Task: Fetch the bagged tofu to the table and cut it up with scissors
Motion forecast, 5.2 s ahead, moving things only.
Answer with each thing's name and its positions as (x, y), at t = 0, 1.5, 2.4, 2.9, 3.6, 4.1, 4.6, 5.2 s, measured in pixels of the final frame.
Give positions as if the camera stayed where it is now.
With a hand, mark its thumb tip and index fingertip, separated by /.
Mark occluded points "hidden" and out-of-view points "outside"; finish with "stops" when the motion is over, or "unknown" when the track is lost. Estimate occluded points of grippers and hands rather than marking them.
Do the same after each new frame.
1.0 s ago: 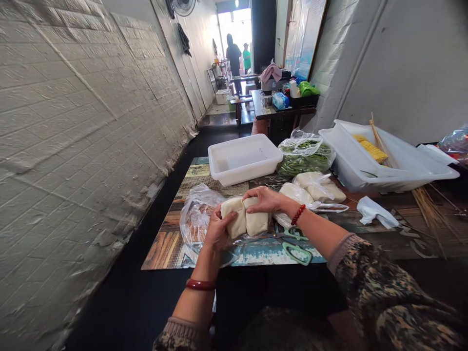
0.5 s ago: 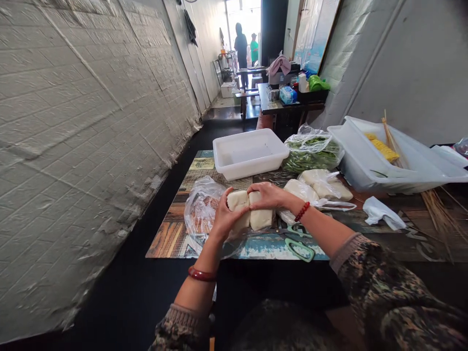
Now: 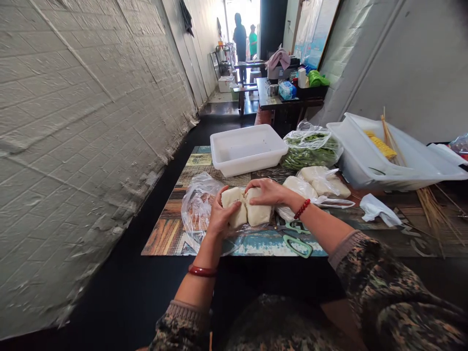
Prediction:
white tofu block: (234, 207) (207, 216) (199, 215) stops
white tofu block: (258, 208) (258, 205) (257, 214) (247, 222) (219, 207) (224, 190) (232, 214) (239, 219)
clear plastic tofu bag: (254, 227) (254, 227) (245, 204) (249, 205) (264, 220) stops
left hand: (240, 202)/(228, 187) (207, 208)/(201, 201) (259, 217)/(252, 207) (254, 231)/(245, 210) (221, 202)/(217, 191) (226, 183)/(223, 179) (234, 214)/(232, 203) (241, 221)/(245, 210)
right hand: (252, 202)/(245, 194) (259, 201)/(252, 184) (259, 192)/(256, 189) (269, 181)/(266, 182) (253, 211)/(260, 196) (257, 212)/(254, 194) (257, 207)/(250, 194) (253, 206)/(243, 192)

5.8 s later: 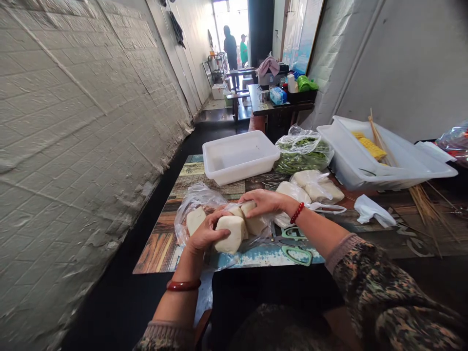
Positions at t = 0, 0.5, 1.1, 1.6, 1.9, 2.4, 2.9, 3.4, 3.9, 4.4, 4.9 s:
white tofu block: (230, 234) (232, 233) (234, 230) (237, 223) (237, 224) (232, 219) (237, 230) (240, 231) (236, 238) stops
left hand: (230, 233)/(232, 223) (233, 232)/(234, 221) (235, 226)/(235, 219) (237, 224)/(237, 210) (236, 230)/(237, 218) (235, 218)/(236, 204) (237, 234)/(242, 210) (241, 238)/(241, 207) (234, 242)/(236, 214) (235, 240)/(237, 214) (235, 245)/(241, 220)
right hand: (248, 217)/(238, 207) (251, 212)/(243, 208) (248, 212)/(247, 208) (248, 208)/(245, 198) (246, 204)/(241, 197) (249, 212)/(244, 199) (250, 213)/(244, 205) (252, 215)/(245, 208) (253, 217)/(238, 209) (252, 216)/(241, 204) (253, 227)/(246, 214)

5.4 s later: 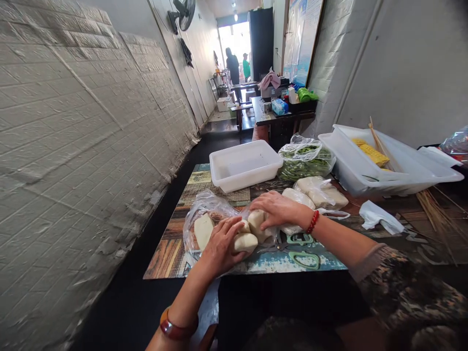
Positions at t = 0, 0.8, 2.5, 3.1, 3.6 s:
white tofu block: (246, 244) (244, 246) (248, 225) (252, 249) (266, 225)
white tofu block: (242, 227) (241, 231) (238, 211) (243, 232) (254, 211)
white tofu block: (258, 224) (257, 226) hidden (243, 210) (243, 210)
clear plastic tofu bag: (268, 241) (268, 241) (268, 241) (252, 219) (252, 219)
left hand: (243, 251)/(246, 225) (244, 252)/(244, 227) (237, 213)/(230, 202) (246, 218)/(246, 217) (244, 221)/(244, 219)
right hand: (260, 230)/(251, 213) (262, 225)/(251, 215) (249, 233)/(238, 201) (261, 254)/(241, 234) (265, 234)/(262, 207)

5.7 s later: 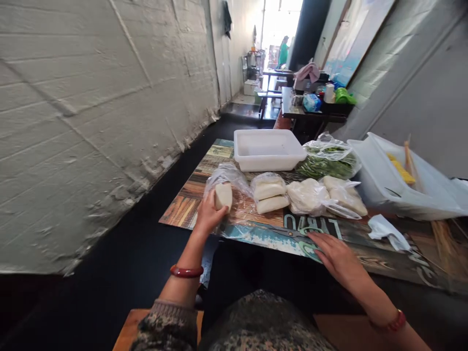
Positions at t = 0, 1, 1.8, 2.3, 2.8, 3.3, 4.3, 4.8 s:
white tofu block: (224, 197) (229, 205) (198, 206) (193, 193) (196, 205) (206, 210) (208, 214) (208, 215)
green-handled scissors: (303, 239) (263, 235) (225, 194) (222, 186) (214, 207) (237, 232) stops
crumpled clear plastic bag: (225, 182) (225, 182) (215, 187) (218, 196) stops
left hand: (225, 207)/(218, 189) (228, 213)/(225, 195) (202, 213)/(198, 200) (184, 188)/(200, 182) (190, 198)/(205, 198) (202, 206)/(213, 199) (207, 211)/(213, 202) (209, 213)/(214, 205)
right hand: (318, 249)/(307, 235) (263, 246)/(258, 225) (220, 196)/(224, 197) (220, 204)/(227, 201) (224, 206)/(225, 215) (241, 249)/(237, 227) (243, 258)/(237, 218) (243, 258)/(237, 218)

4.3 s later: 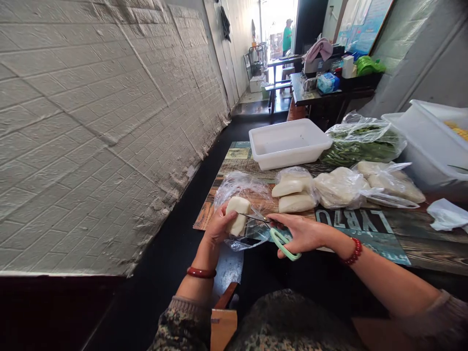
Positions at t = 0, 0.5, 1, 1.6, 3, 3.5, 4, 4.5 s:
green-handled scissors: (272, 233) (274, 231) (274, 228) (274, 223) (264, 226) (262, 224) stops
left hand: (236, 213)/(240, 203) (238, 215)/(242, 206) (242, 215)/(246, 208) (242, 213)/(247, 208) (235, 215)/(246, 212) stops
right hand: (280, 259)/(266, 218) (280, 258)/(266, 217) (272, 236)/(266, 219) (272, 231)/(264, 221) (262, 237)/(259, 218) (257, 229)/(251, 226) (258, 235)/(255, 220) (255, 227)/(252, 220)

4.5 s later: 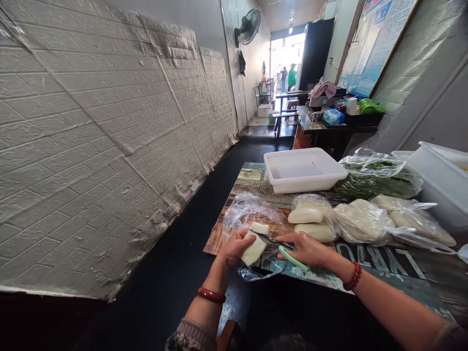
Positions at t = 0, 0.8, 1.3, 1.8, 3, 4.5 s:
white tofu block: (254, 248) (246, 234) (253, 238) (255, 240) (256, 242) (255, 244)
green-handled scissors: (282, 250) (299, 247) (297, 257) (295, 258) (294, 254) (287, 253)
left hand: (256, 238)/(262, 239) (248, 232)/(248, 220) (256, 238)/(255, 223) (259, 244)/(259, 229) (258, 241)/(260, 230) (251, 238)/(256, 233)
right hand: (277, 256)/(271, 247) (292, 254)/(284, 241) (302, 284)/(288, 246) (297, 282)/(284, 242) (289, 264)/(282, 251) (281, 261)/(276, 243)

